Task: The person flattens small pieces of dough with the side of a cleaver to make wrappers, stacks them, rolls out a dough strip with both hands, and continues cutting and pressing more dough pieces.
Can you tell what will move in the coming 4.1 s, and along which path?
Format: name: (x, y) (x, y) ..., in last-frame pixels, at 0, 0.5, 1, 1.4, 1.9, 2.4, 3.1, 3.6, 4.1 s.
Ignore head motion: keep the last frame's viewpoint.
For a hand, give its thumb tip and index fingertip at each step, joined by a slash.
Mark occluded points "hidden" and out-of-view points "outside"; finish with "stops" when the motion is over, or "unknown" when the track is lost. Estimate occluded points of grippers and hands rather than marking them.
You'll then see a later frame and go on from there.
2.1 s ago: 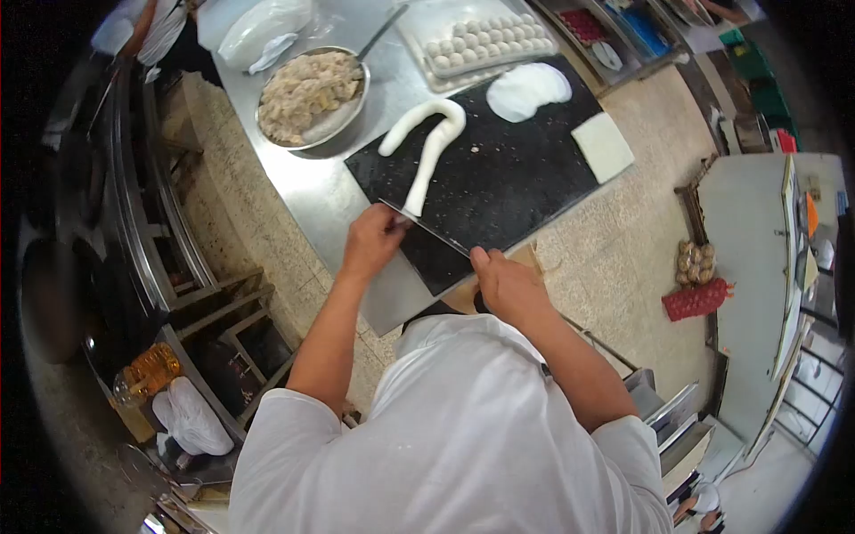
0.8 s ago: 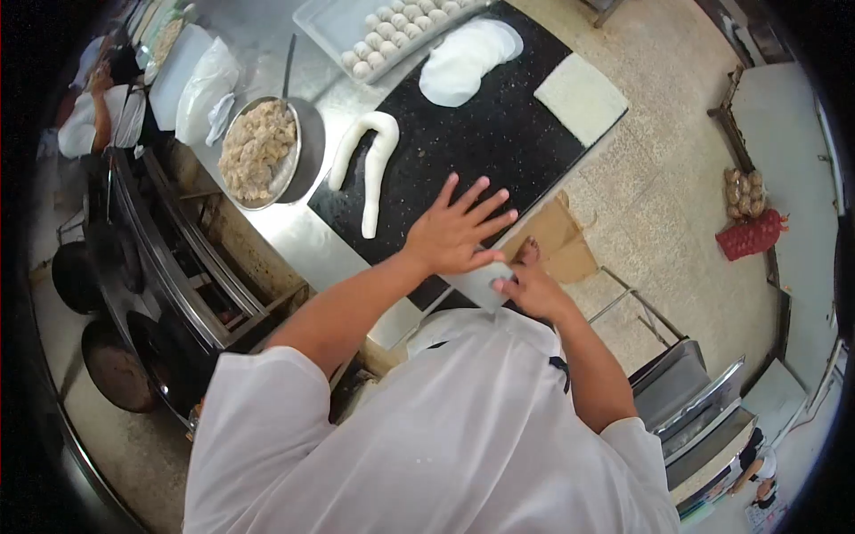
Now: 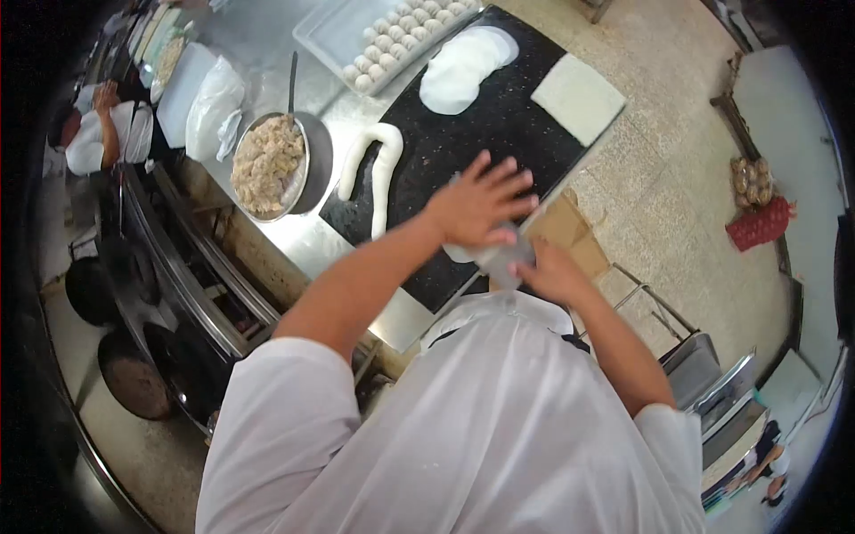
steel cleaver with black handle: (502, 254) (502, 262) (509, 253) (519, 212) (528, 216) (519, 211) (495, 193) (548, 236) (580, 133)
small dough piece / round wrapper: (460, 251) (460, 251) (460, 251) (460, 251) (460, 251) (460, 251) (454, 240) (457, 117) (438, 98)
left hand: (511, 237)/(532, 198) (514, 240)/(531, 202) (519, 227)/(535, 187) (529, 190)/(538, 147) (541, 193)/(553, 149) (531, 194)/(550, 151) (458, 222)/(451, 205) (419, 101)/(412, 85) (387, 228)/(362, 224)
right hand: (509, 269)/(530, 242) (515, 274)/(530, 240) (520, 269)/(538, 228) (531, 243)/(548, 215) (538, 237)/(555, 208) (525, 227)/(552, 199) (521, 238)/(537, 216) (581, 262)/(582, 242) (584, 162)/(584, 167)

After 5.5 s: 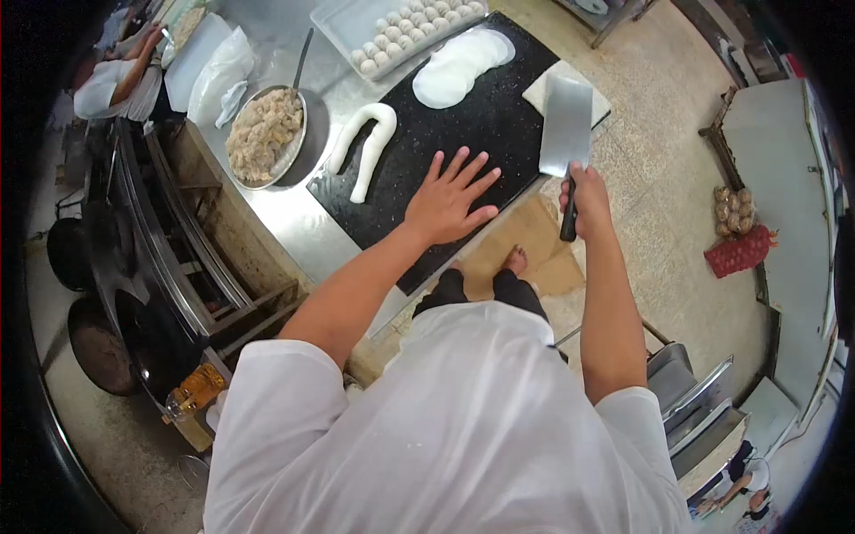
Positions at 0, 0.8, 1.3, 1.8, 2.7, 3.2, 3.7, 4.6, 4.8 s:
steel cleaver with black handle: (566, 135) (483, 260) (489, 258) (499, 259) (510, 206) (499, 187) (512, 228) (423, 218) (376, 248)
long white dough strip: (385, 120) (385, 120) (385, 120) (385, 120) (385, 120) (385, 120) (385, 120) (375, 127) (388, 149)
small dough piece / round wrapper: hidden hidden (440, 208) (440, 208) (440, 208) (442, 215) (459, 120) hidden hidden
left hand: (492, 210)/(496, 168) (482, 268)/(512, 237) (499, 254)/(526, 221) (510, 256)/(537, 223) (521, 165)/(517, 114) (446, 202)/(441, 185) (429, 100)/(421, 88) (359, 218)/(347, 213) (351, 243)/(344, 233)
right hand: (575, 156)/(569, 168) (481, 274)/(503, 247) (487, 284)/(510, 264) (499, 278)/(524, 248) (509, 245)/(535, 223) (514, 228)/(531, 215) (544, 251)/(549, 237) (464, 254)/(468, 243) (422, 269)/(424, 264)

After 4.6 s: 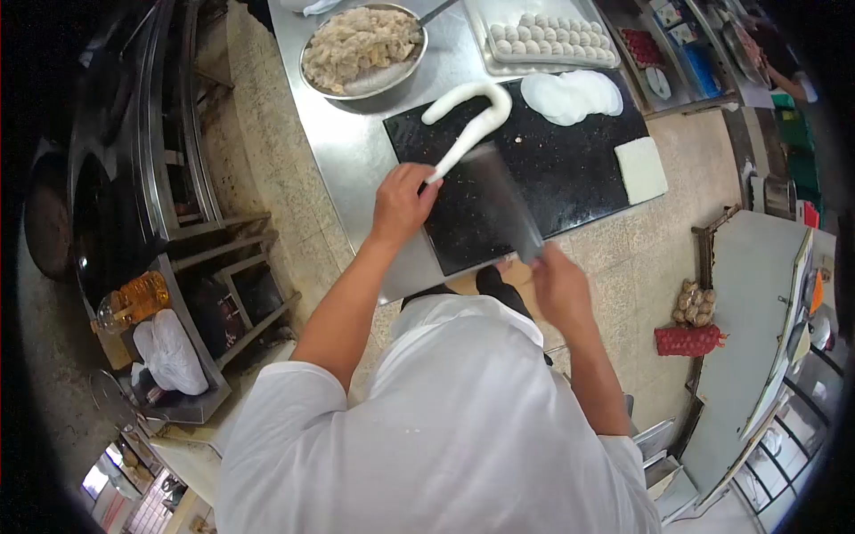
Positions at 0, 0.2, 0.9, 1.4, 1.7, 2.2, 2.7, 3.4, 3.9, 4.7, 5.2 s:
steel cleaver with black handle: (509, 211) (446, 217) (680, 225) (511, 278) (539, 233) (542, 230) (545, 231) (534, 274) (522, 268) (556, 272) (530, 261)
long white dough strip: (500, 105) (496, 131) stops
small dough piece / round wrapper: hidden hidden hidden hidden (516, 217) (516, 217) (516, 217) (516, 217) (516, 217) (517, 213) (538, 215)
left hand: (438, 180)/(429, 169) (411, 201)/(410, 187) (545, 235)/(558, 200) (536, 258)/(559, 228) (567, 214)/(587, 181) (558, 223)/(586, 199) (566, 221)/(590, 194) (550, 270)/(577, 245) (539, 263)/(569, 235) (529, 210)/(524, 196) (548, 182)/(546, 165)
right hand: (534, 259)/(542, 252) (488, 257)/(490, 253) (665, 252)/(653, 249) (528, 279)/(529, 276) (547, 244)/(552, 252) (543, 250)/(557, 236) (542, 260)/(559, 244) (528, 290)/(543, 277) (520, 284)/(536, 265) (556, 313)/(570, 305) (551, 287)/(556, 268)

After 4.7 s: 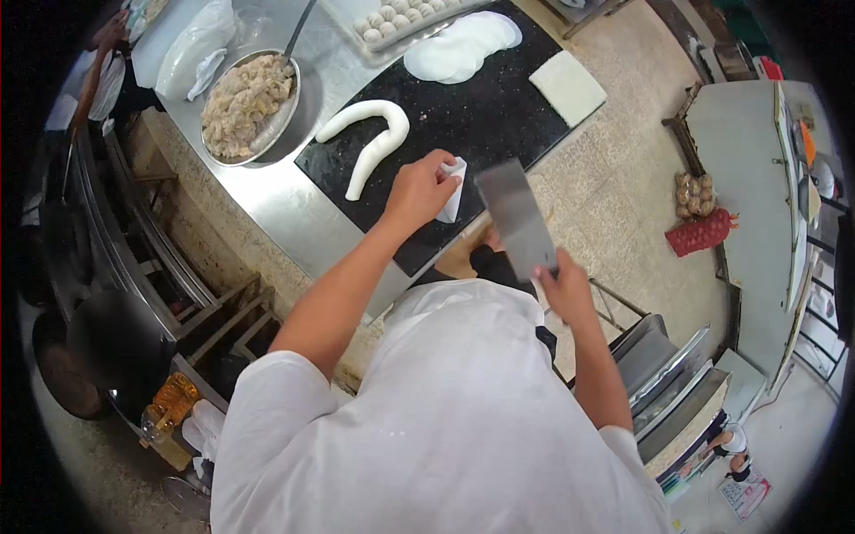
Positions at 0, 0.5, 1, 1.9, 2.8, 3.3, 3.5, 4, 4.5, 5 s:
steel cleaver with black handle: (520, 227) (488, 227) (601, 112) (396, 205) (525, 161) (481, 209) (482, 239) (485, 235) (493, 237) (498, 240)
small dough piece / round wrapper: (452, 188) (464, 185) (425, 63) hidden hidden hidden hidden hidden hidden hidden
left hand: (461, 181)/(452, 168) (456, 149)/(449, 132) (370, 103)/(339, 89) (351, 198)/(342, 181) (503, 172)/(496, 128) (501, 183)/(513, 140) (491, 237)/(513, 199) (497, 232)/(520, 197) (505, 227)/(526, 192) (509, 228)/(535, 190)
right hand: (535, 268)/(548, 255) (520, 245)/(518, 223) (604, 146)/(598, 149) (442, 230)/(445, 225) (542, 186)/(541, 196) (495, 215)/(499, 214) (484, 255)/(497, 237) (485, 252)/(504, 224) (496, 247)/(516, 211) (498, 247)/(518, 212)

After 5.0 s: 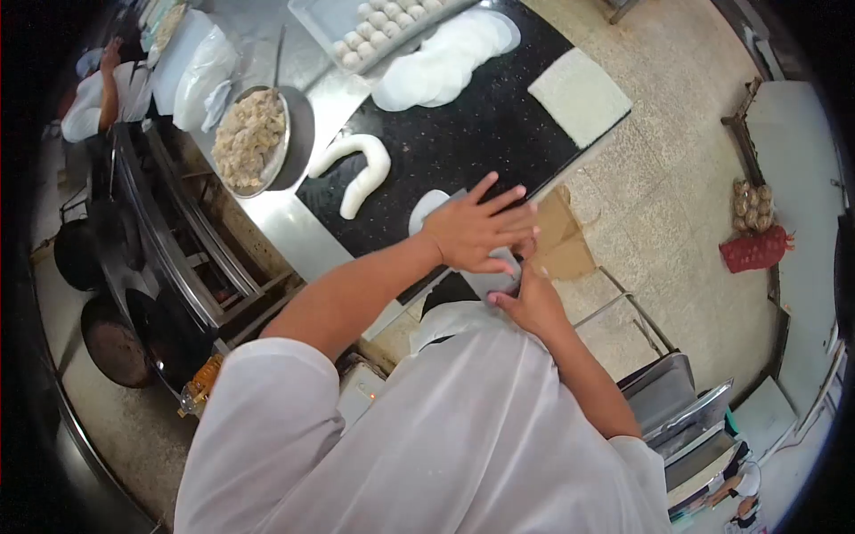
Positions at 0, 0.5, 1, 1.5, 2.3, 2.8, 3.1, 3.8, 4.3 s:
steel cleaver with black handle: (492, 275) (476, 275) (493, 263) (460, 197) (614, 134) (473, 208) (372, 263) (652, 176) (467, 292)
long white dough strip: (374, 148) (374, 148) (374, 148) (374, 148) (374, 148) (366, 152) (361, 176) (373, 168) (373, 168)
small dough piece / round wrapper: (427, 211) (427, 211) (427, 211) (442, 218) (386, 98) hidden hidden hidden hidden
left hand: (503, 264)/(534, 224) (487, 267)/(517, 227) (492, 198)/(472, 168) (434, 217)/(428, 194) (340, 132)/(314, 119) (353, 220)/(338, 212) (347, 250)/(338, 246) (479, 245)/(487, 204) (483, 259)/(495, 213)
right hand: (495, 280)/(520, 243) (483, 281)/(505, 247) (499, 301)/(523, 280) (481, 239)/(502, 224) (606, 189)/(608, 190) (500, 251)/(508, 253) (413, 287)/(418, 281) (629, 224)/(615, 216) (493, 289)/(497, 268)

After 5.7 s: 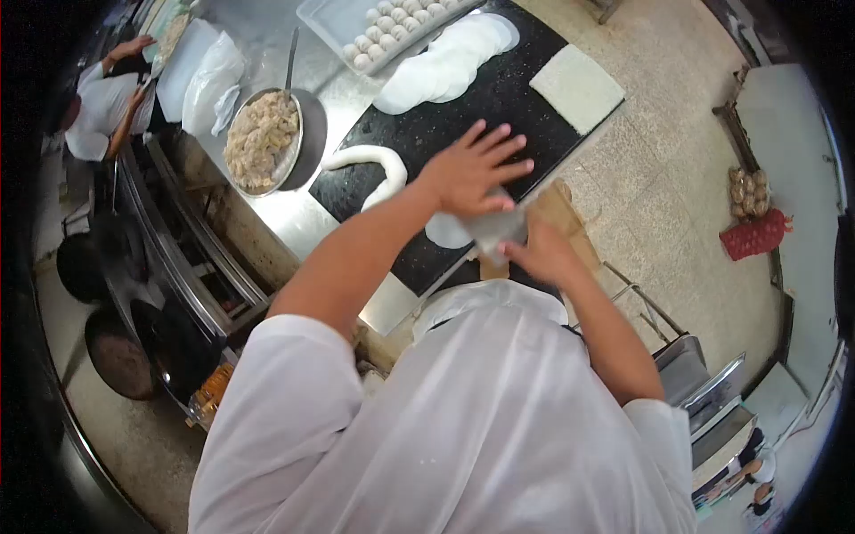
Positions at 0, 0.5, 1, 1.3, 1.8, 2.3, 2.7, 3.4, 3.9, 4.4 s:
steel cleaver with black handle: (493, 226) (504, 225) (512, 201) (494, 298) (461, 229) (548, 199) (595, 87) (574, 92) stops
long white dough strip: (389, 159) (389, 159) (389, 159) (389, 159) (389, 159) (389, 159) (389, 159) (421, 190) (424, 195) (425, 168)
small dough piece / round wrapper: (448, 231) (448, 231) (448, 231) (437, 244) (431, 220) (398, 100) (392, 106) hidden hidden hidden
left hand: (508, 206)/(528, 165) (519, 200)/(537, 156) (528, 162)/(532, 112) (471, 218)/(452, 207) (435, 226)/(433, 207) (372, 89)/(366, 77) (376, 188)/(351, 172) (391, 181)/(384, 164) (408, 215)/(401, 195) (390, 141)/(347, 123)
right hand: (502, 250)/(526, 224) (511, 247)/(530, 219) (522, 222)/(547, 200) (520, 330)/(539, 310) (489, 250)/(500, 227) (584, 223)/(589, 210) (601, 118)/(594, 130) (587, 142)/(620, 130) (462, 204)/(446, 172) (429, 128)/(428, 85)

